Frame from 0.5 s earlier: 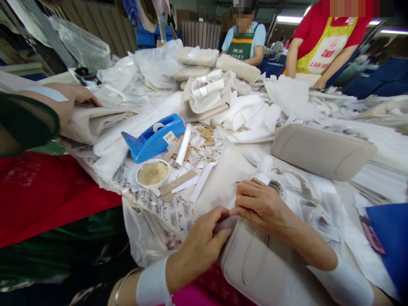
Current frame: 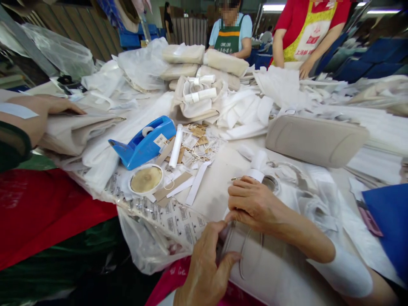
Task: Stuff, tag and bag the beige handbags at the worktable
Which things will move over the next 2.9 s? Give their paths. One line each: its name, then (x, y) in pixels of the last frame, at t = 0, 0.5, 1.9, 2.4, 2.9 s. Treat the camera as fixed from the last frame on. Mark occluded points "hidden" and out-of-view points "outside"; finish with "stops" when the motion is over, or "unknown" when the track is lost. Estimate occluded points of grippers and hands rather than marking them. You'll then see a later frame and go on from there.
beige handbag: (266, 263) (273, 264) hidden hidden (278, 253)

